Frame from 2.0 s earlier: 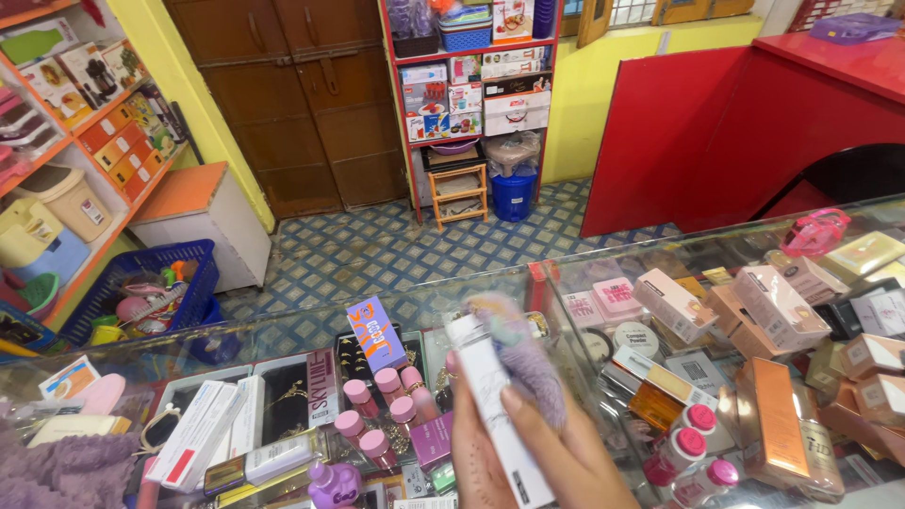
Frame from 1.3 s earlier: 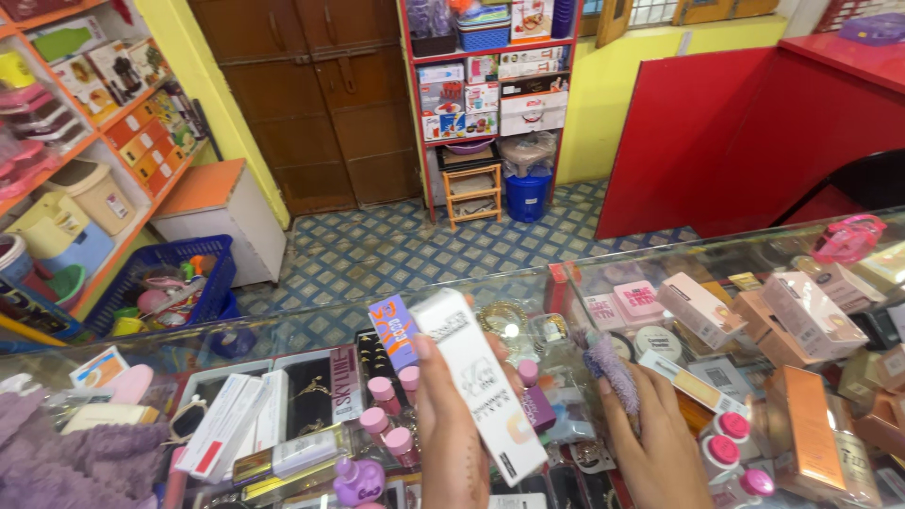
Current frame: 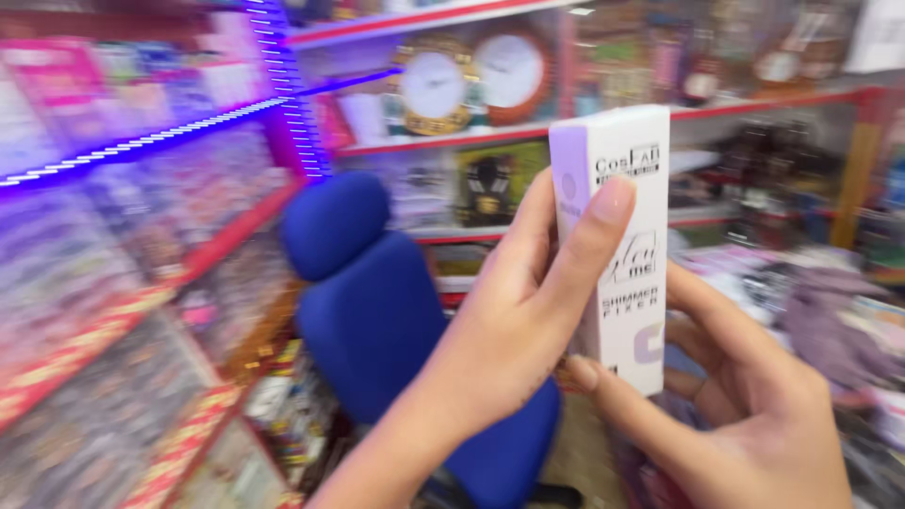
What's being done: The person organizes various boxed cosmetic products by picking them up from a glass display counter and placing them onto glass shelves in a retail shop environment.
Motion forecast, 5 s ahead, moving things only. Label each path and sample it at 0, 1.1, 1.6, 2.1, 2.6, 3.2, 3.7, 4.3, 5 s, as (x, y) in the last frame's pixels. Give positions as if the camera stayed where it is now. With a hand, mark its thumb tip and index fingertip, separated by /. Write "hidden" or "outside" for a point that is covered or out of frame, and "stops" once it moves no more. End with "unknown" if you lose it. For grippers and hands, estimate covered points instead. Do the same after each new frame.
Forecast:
white shimmer fixer box: (615, 252) outside outside outside outside outside outside outside hidden
left hand: (611, 188)/(620, 165) outside outside outside outside outside outside outside/(1, 26) (305, 100)/(355, 104)
right hand: (594, 383)/(636, 255) outside outside outside outside outside outside outside (311, 149)/(335, 95)

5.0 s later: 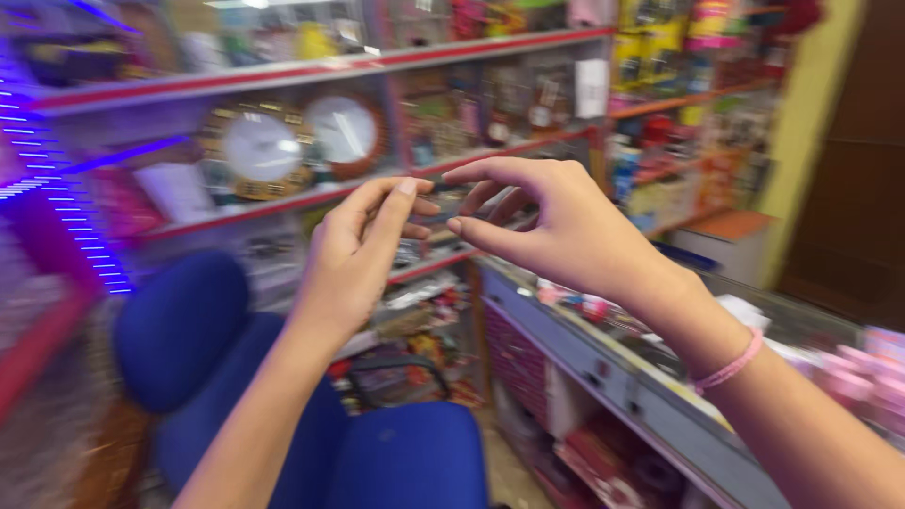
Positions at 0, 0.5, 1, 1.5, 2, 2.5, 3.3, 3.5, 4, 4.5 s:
white shimmer fixer box: hidden outside outside outside outside (795, 408) (519, 362) (351, 310) hidden outside
left hand: (405, 190)/(427, 189) (817, 385)/(812, 376) (855, 508)/(799, 477) (841, 493)/(792, 478) (838, 440)/(825, 422) (775, 459)/(733, 393) (511, 445)/(422, 336) (340, 352)/(273, 273) outside outside
right hand: (461, 229)/(448, 181) outside/(877, 399) outside outside outside (809, 387)/(766, 367) (492, 263)/(435, 271) (331, 181)/(276, 180) unknown

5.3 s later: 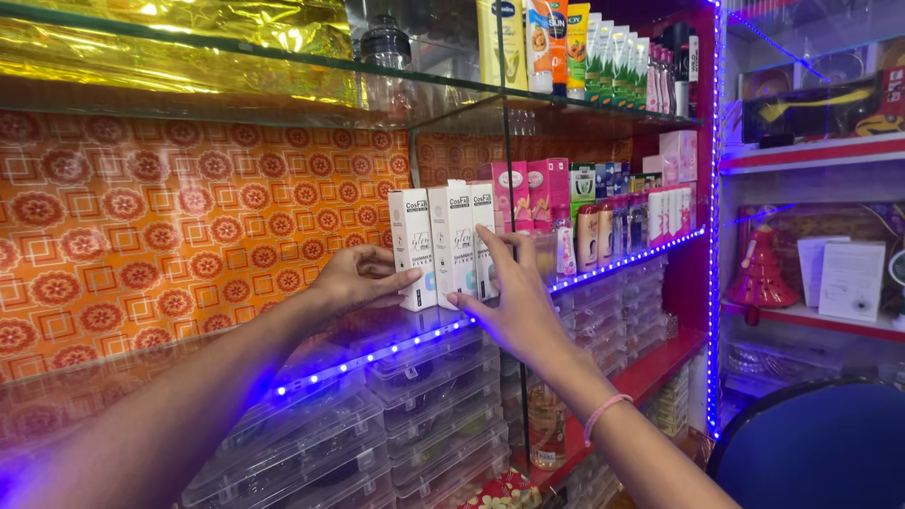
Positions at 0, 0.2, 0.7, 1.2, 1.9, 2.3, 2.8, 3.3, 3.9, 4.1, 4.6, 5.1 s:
white shimmer fixer box: (412, 249) (412, 244) (432, 242) (426, 244) (445, 259) (450, 260) (457, 269) (458, 268) (462, 303) (466, 258) stops
left hand: (413, 276)/(398, 268) (410, 282)/(411, 273) (428, 275)/(434, 272) (434, 279)/(423, 259) (451, 275)/(447, 262) (454, 270)/(459, 268) (460, 278)/(457, 274) (450, 261)/(432, 260) (461, 243)/(441, 212) (558, 236)/(561, 218) unknown
right hand: (451, 297)/(481, 226) (453, 299)/(481, 224) (460, 302)/(490, 231) (455, 306)/(489, 239) (471, 317)/(503, 250) (473, 318)/(503, 252) (476, 321)/(510, 261) (482, 322)/(521, 274) (505, 310)/(533, 252) (566, 319)/(584, 259) unknown

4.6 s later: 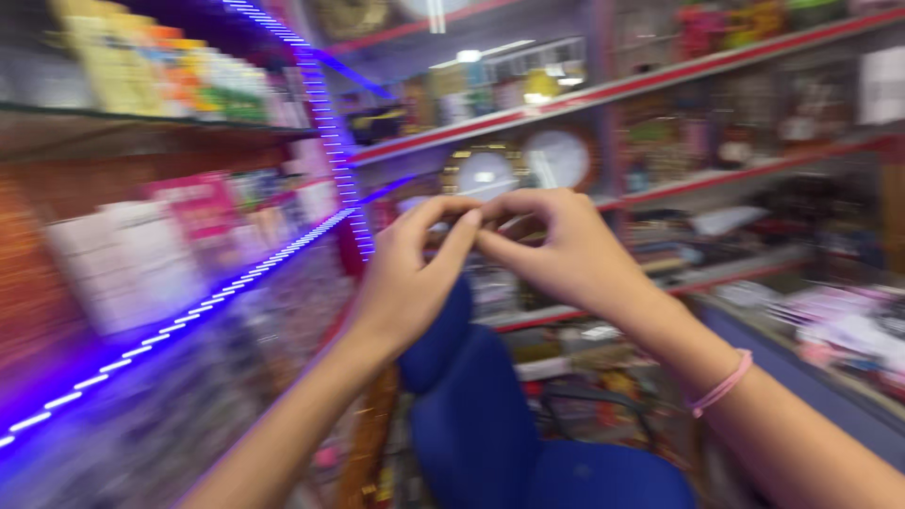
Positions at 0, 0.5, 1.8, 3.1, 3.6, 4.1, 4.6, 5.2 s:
purple BB foundation box: hidden outside outside outside (485, 249) (140, 263) (89, 307) (97, 302)
left hand: (472, 221)/(477, 207) outside outside outside (479, 275)/(449, 210) (163, 265)/(93, 252) (110, 303)/(58, 305) (123, 293)/(54, 297)
right hand: (476, 236)/(475, 225) outside unknown

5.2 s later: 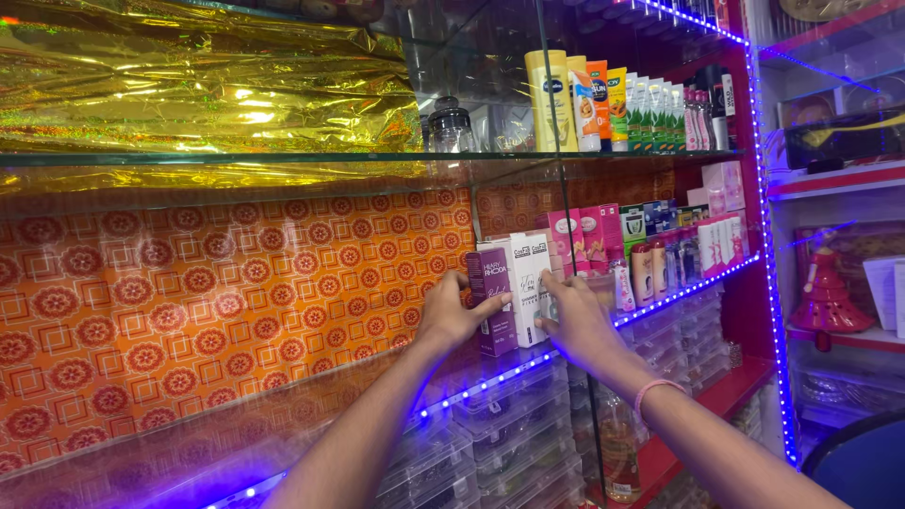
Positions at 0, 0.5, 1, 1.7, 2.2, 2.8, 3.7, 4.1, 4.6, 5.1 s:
purple BB foundation box: (492, 301) (491, 304) (489, 308) (486, 303) (481, 310) (434, 311) stops
left hand: (510, 300)/(470, 287) (506, 300)/(472, 292) (501, 304)/(473, 296) (501, 302)/(467, 291) (506, 304)/(436, 261) (499, 259)/(484, 260) unknown
right hand: (540, 326)/(545, 270) (538, 329)/(544, 273) (534, 330)/(541, 276) (525, 329)/(532, 278) (522, 328)/(535, 275) (550, 291)/(555, 258) unknown

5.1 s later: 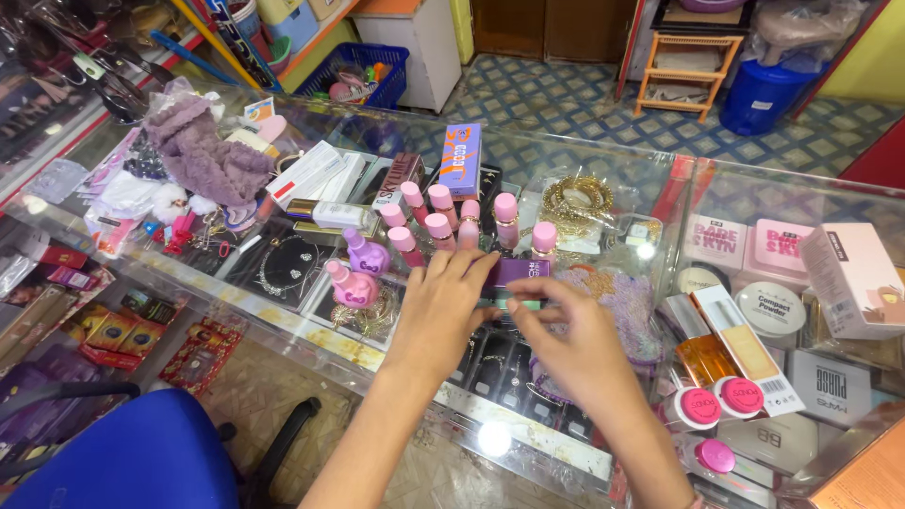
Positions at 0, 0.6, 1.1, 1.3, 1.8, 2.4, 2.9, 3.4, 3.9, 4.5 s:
dark purple liquid foundation box: (509, 276) (499, 287) (526, 269) (513, 277) (284, 296) hidden hidden hidden hidden hidden
left hand: (491, 314)/(492, 254) (493, 305)/(489, 270) (510, 305)/(496, 252) (491, 318)/(478, 257) (226, 401)/(190, 314) unknown
right hand: (512, 310)/(512, 291) (552, 285)/(582, 254) (541, 288)/(599, 262) (508, 280)/(546, 251) (283, 290)/(321, 230) unknown

